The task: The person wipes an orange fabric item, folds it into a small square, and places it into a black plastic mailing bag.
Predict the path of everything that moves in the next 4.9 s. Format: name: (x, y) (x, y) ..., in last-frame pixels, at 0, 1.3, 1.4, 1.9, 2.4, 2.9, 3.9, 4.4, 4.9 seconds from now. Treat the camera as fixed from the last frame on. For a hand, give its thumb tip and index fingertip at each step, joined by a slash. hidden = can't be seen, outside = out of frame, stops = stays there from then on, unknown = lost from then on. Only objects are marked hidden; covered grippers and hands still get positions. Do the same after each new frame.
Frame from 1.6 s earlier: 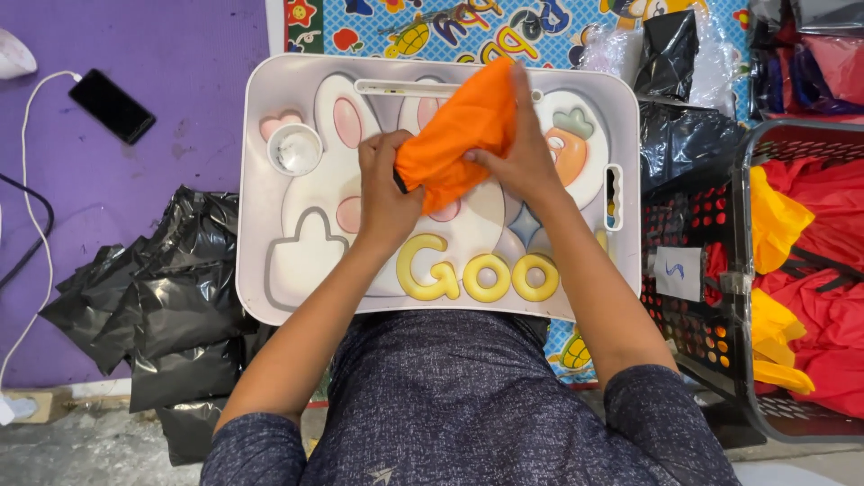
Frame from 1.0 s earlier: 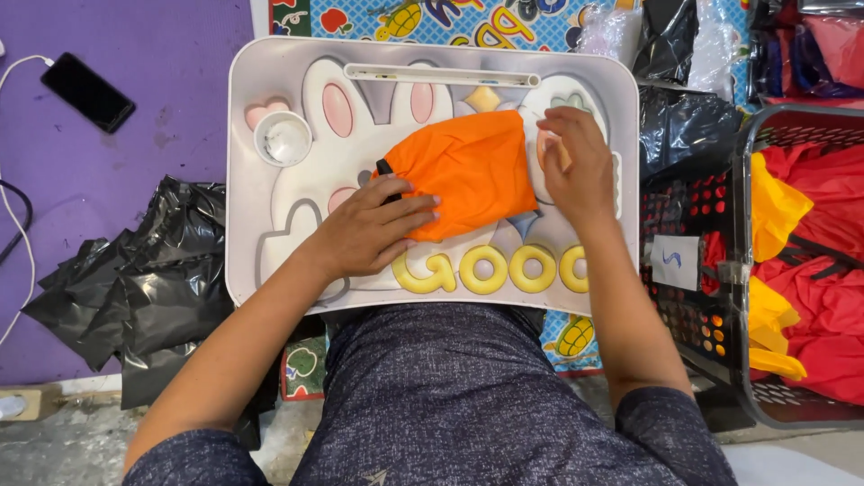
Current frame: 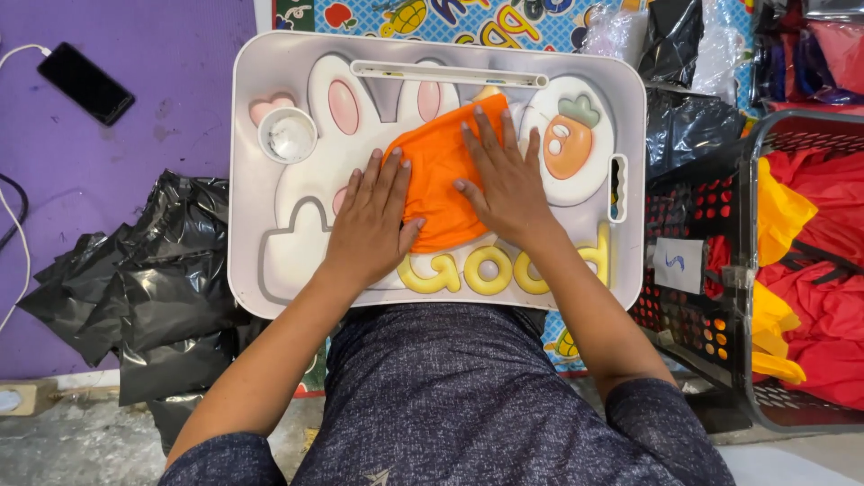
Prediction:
orange fabric cover with black elastic: (443, 173) (442, 136) (438, 140) (439, 149) (440, 151) (445, 154) (444, 155) (448, 155) (453, 150)
left hand: (421, 216)/(407, 164) (381, 139)/(393, 156) (382, 145)/(390, 162) (382, 161)/(368, 171) (360, 207)/(342, 158) (409, 170)/(417, 137) (411, 148)/(409, 132) (449, 166)/(447, 118) (449, 166)/(450, 114)
right hand: (456, 179)/(465, 128) (520, 136)/(550, 78) (510, 129)/(552, 80) (407, 253)/(423, 164) (420, 220)/(413, 187) (458, 201)/(467, 156) (460, 195)/(440, 165) (460, 203)/(445, 163) (445, 206)/(457, 153)

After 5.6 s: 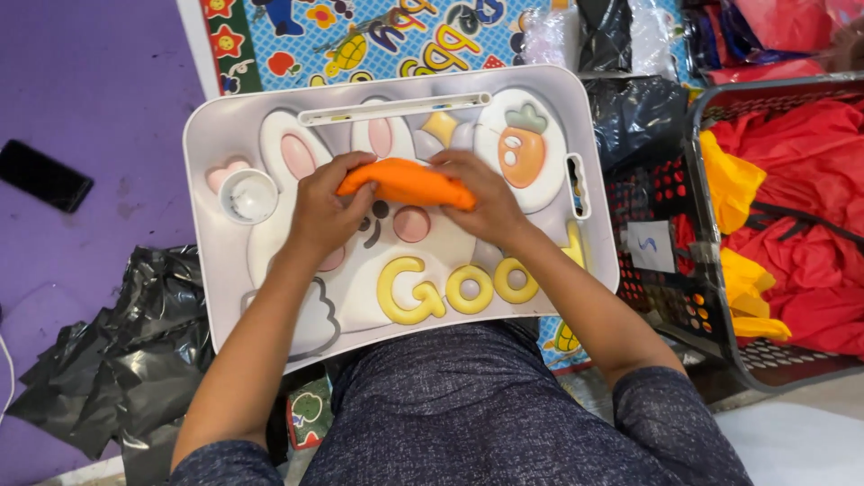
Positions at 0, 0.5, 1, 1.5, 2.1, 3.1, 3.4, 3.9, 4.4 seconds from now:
orange fabric cover with black elastic: (408, 184) (408, 198) (413, 186) (415, 183) (421, 181) (425, 212) (425, 213) (426, 210) (435, 199)
clear plastic bag: hidden hidden hidden hidden hidden hidden hidden (589, 24) outside
small folded black plastic packet: (605, 32) (605, 32) (605, 32) (605, 32) (605, 32) (605, 32) (605, 32) outside (580, 26)
left hand: (376, 186)/(375, 158) (373, 170)/(340, 139) (430, 216)/(411, 159) (426, 227)/(412, 157) (460, 220)/(443, 159) (448, 239)/(441, 201) (447, 238)/(440, 201) (447, 235)/(442, 195) (440, 215)/(430, 187)
right hand: (435, 208)/(431, 173) (434, 185)/(439, 137) (415, 217)/(412, 165) (426, 221)/(419, 164) (440, 219)/(444, 159) (553, 65)/(568, 67) (581, 59)/(581, 62) outside outside

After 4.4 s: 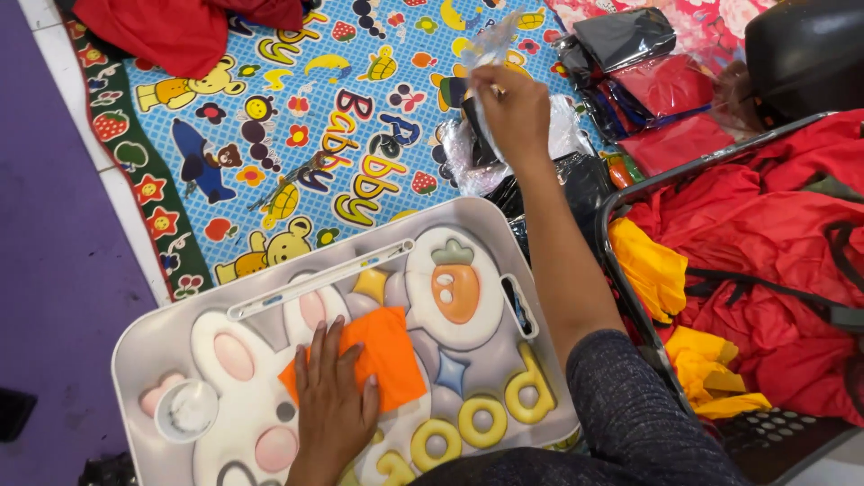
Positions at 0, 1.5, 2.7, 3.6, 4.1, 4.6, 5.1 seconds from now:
orange fabric cover with black elastic: (365, 362) (347, 381) (349, 389) (369, 401) (479, 369) (397, 380) (387, 375)
clear plastic bag: (489, 49) (279, 348) (277, 359) (264, 399) (296, 366) (294, 345) (298, 324)
left hand: (373, 380)/(358, 348) (324, 415)/(298, 384) (300, 405)/(286, 384) (208, 413)/(201, 392) (282, 384)/(269, 362) (341, 394)/(331, 360) (339, 355)/(352, 329)
right hand: (474, 84)/(474, 78) (389, 366)/(411, 321) (356, 425)/(374, 357) (373, 423)/(392, 346) (477, 393)/(544, 372) (395, 391)/(423, 354) (396, 389)/(435, 323)

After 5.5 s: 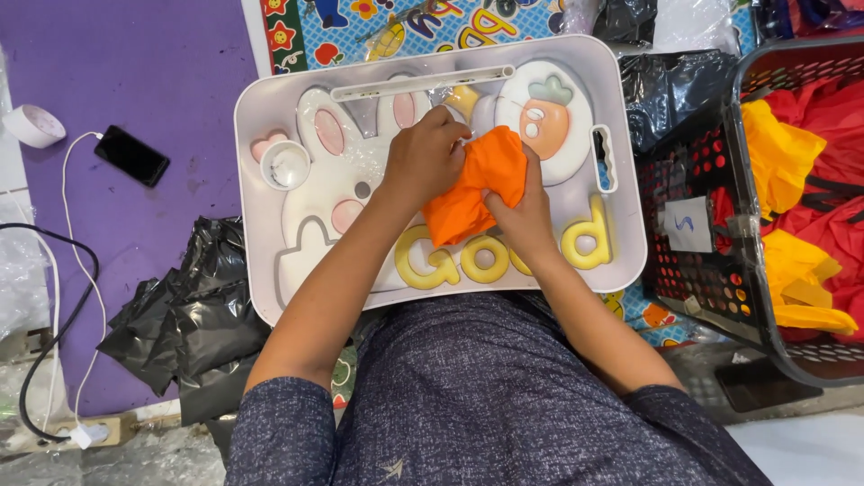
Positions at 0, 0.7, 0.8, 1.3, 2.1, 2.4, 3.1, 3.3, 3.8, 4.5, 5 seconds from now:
orange fabric cover with black elastic: (475, 185) (465, 198) (461, 202) (453, 222) (459, 178) (452, 162) (472, 144) (466, 143) (468, 131) (461, 136) (468, 134)
clear plastic bag: (412, 108) (400, 115) (393, 119) (412, 119) (433, 116) (430, 102) (448, 74) (446, 68) (455, 76) (454, 94) (459, 96)
left hand: (457, 147)/(465, 136) (455, 147)/(465, 134) (459, 150)/(461, 138) (480, 146)/(477, 143) (447, 183)/(427, 164) (432, 152)/(399, 134) (481, 182)/(440, 137) (482, 190)/(444, 142) (482, 198)/(463, 158) (464, 179)/(455, 149) (470, 196)/(459, 145)
right hand: (485, 190)/(515, 140) (499, 176)/(495, 147) (496, 180)/(484, 163) (481, 177)/(471, 170) (501, 159)/(535, 151) (493, 182)/(530, 144) (499, 166)/(510, 146) (496, 172)/(505, 158) (509, 166)/(513, 146) (516, 156)/(516, 144) (500, 170)/(507, 152)

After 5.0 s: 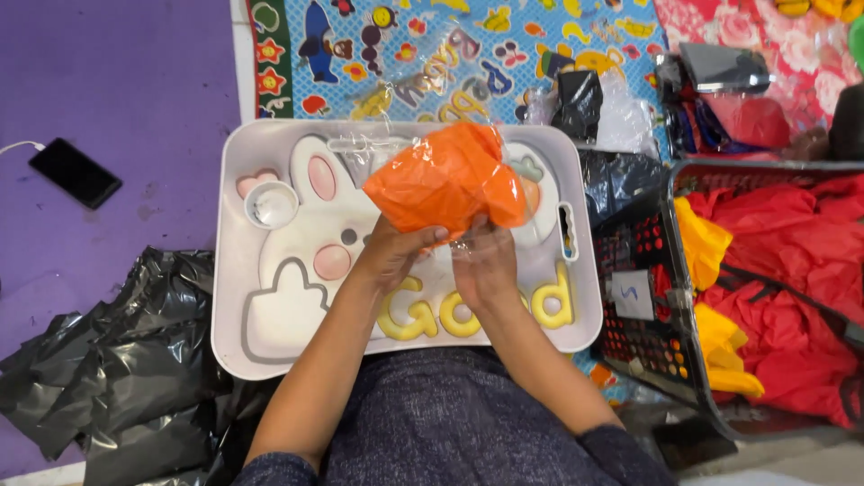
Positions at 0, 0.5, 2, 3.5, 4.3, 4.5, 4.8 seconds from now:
orange fabric cover with black elastic: (448, 181) (445, 184) (496, 182) (394, 194) (432, 242) (424, 250) (425, 248)
clear plastic bag: (443, 149) (450, 173) (502, 204) (416, 163) (427, 198) (421, 208) (422, 205)
left hand: (447, 237)/(436, 191) (458, 252)/(447, 205) (512, 268)/(483, 216) (352, 187)/(356, 184) (433, 251)/(437, 207) (426, 255)/(425, 211) (430, 256)/(428, 212)
right hand: (477, 214)/(483, 199) (472, 216)/(470, 221) (518, 202)/(509, 211) (501, 200)/(492, 191) (440, 257)/(456, 209) (421, 272)/(436, 221) (423, 273)/(437, 221)

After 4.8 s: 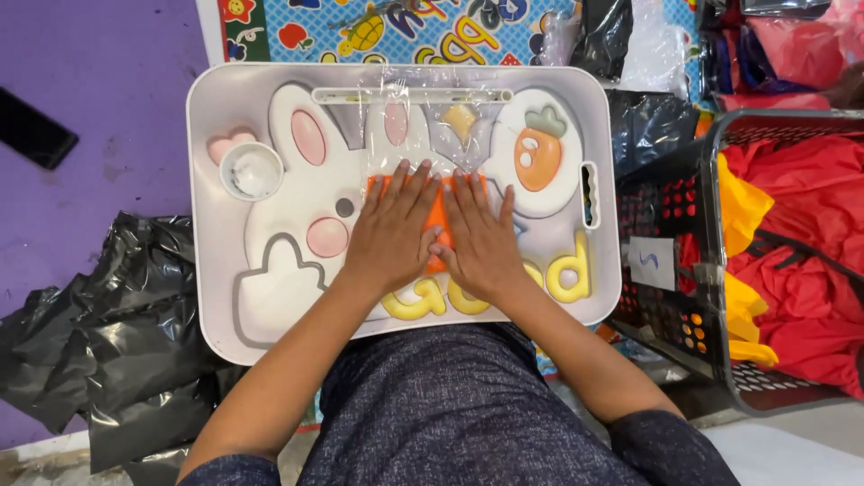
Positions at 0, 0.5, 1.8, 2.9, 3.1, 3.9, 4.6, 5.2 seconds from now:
orange fabric cover with black elastic: (432, 219) (439, 215) (440, 222) (440, 233) (431, 232) (446, 225) (440, 168) (423, 167)
clear plastic bag: (429, 169) (437, 163) (439, 170) (439, 182) (435, 185) (436, 190) (443, 169) (431, 168)
left hand: (437, 228)/(436, 177) (450, 230)/(448, 171) (445, 237)/(445, 181) (445, 251)/(450, 186) (417, 305)/(420, 206) (396, 226)/(404, 195) (381, 161)/(376, 163) (377, 152)/(363, 151)
right hand: (430, 247)/(446, 187) (443, 247)/(455, 188) (439, 269)/(443, 205) (436, 295)/(443, 214) (438, 290)/(440, 210) (493, 253)/(489, 214) (496, 164)/(502, 156) (476, 168)/(486, 135)

